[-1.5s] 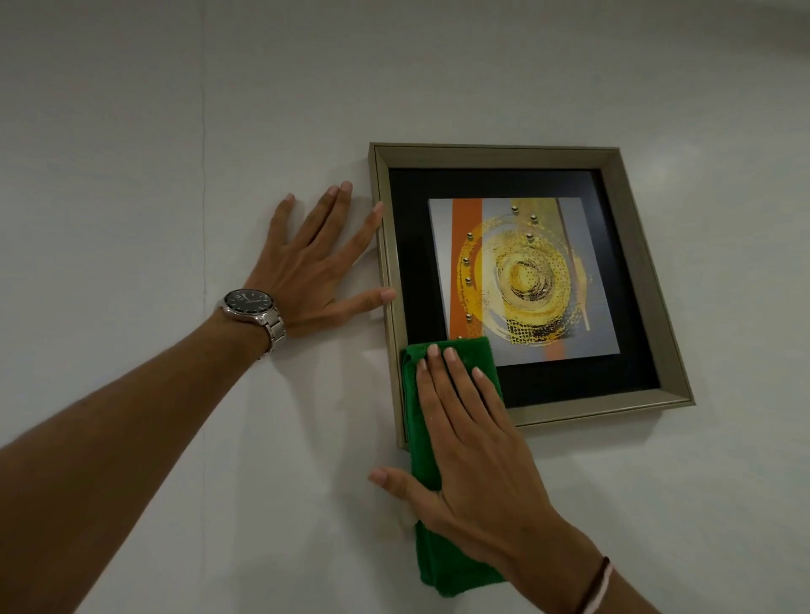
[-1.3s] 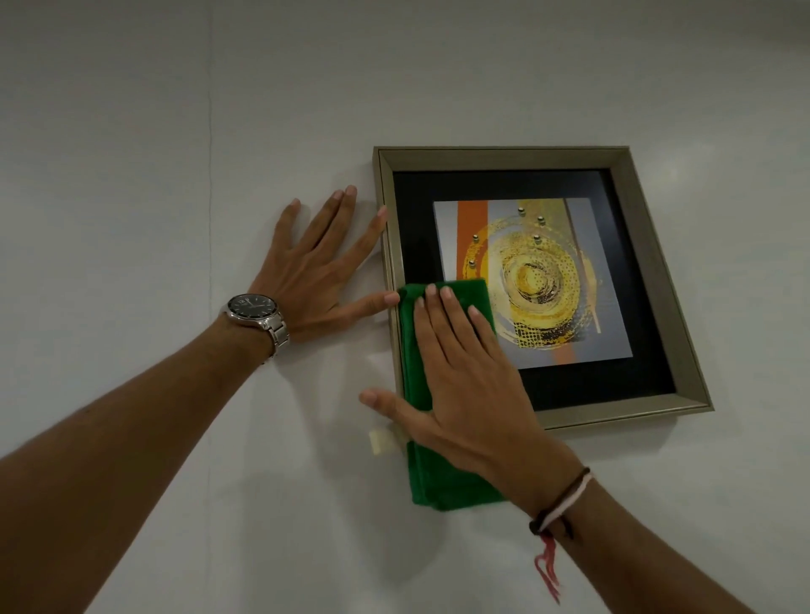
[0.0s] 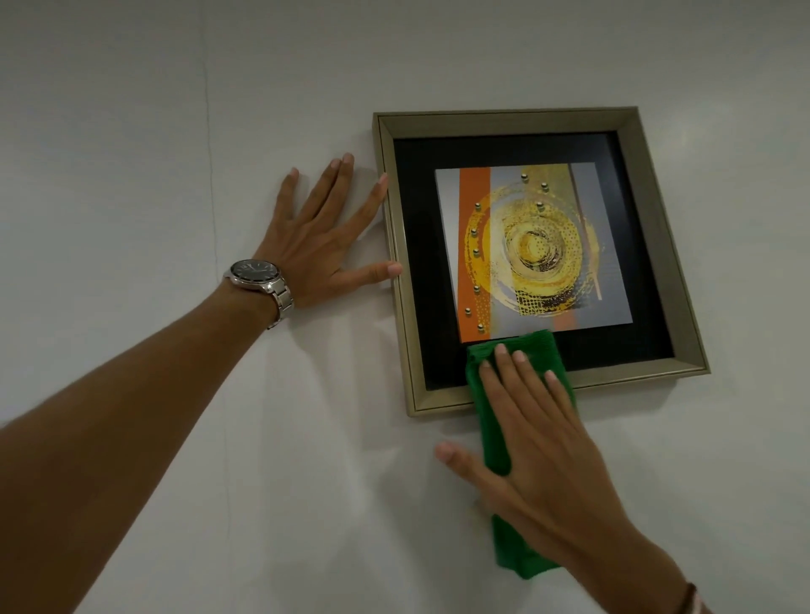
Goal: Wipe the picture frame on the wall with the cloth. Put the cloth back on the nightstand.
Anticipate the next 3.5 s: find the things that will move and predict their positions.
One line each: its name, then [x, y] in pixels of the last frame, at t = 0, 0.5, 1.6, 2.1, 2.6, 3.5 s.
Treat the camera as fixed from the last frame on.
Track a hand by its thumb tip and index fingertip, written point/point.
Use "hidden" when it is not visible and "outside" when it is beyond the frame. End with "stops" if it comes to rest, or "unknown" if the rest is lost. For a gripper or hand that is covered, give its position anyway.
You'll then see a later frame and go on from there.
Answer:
folded green cloth: [519, 452] [466, 465] [360, 451] outside outside hidden
left hand: [395, 263]/[379, 174] [393, 263]/[378, 174] [356, 494]/[316, 350] outside outside unknown
right hand: [438, 455]/[480, 351] [410, 438]/[431, 357] [409, 354]/[418, 356] outside outside unknown

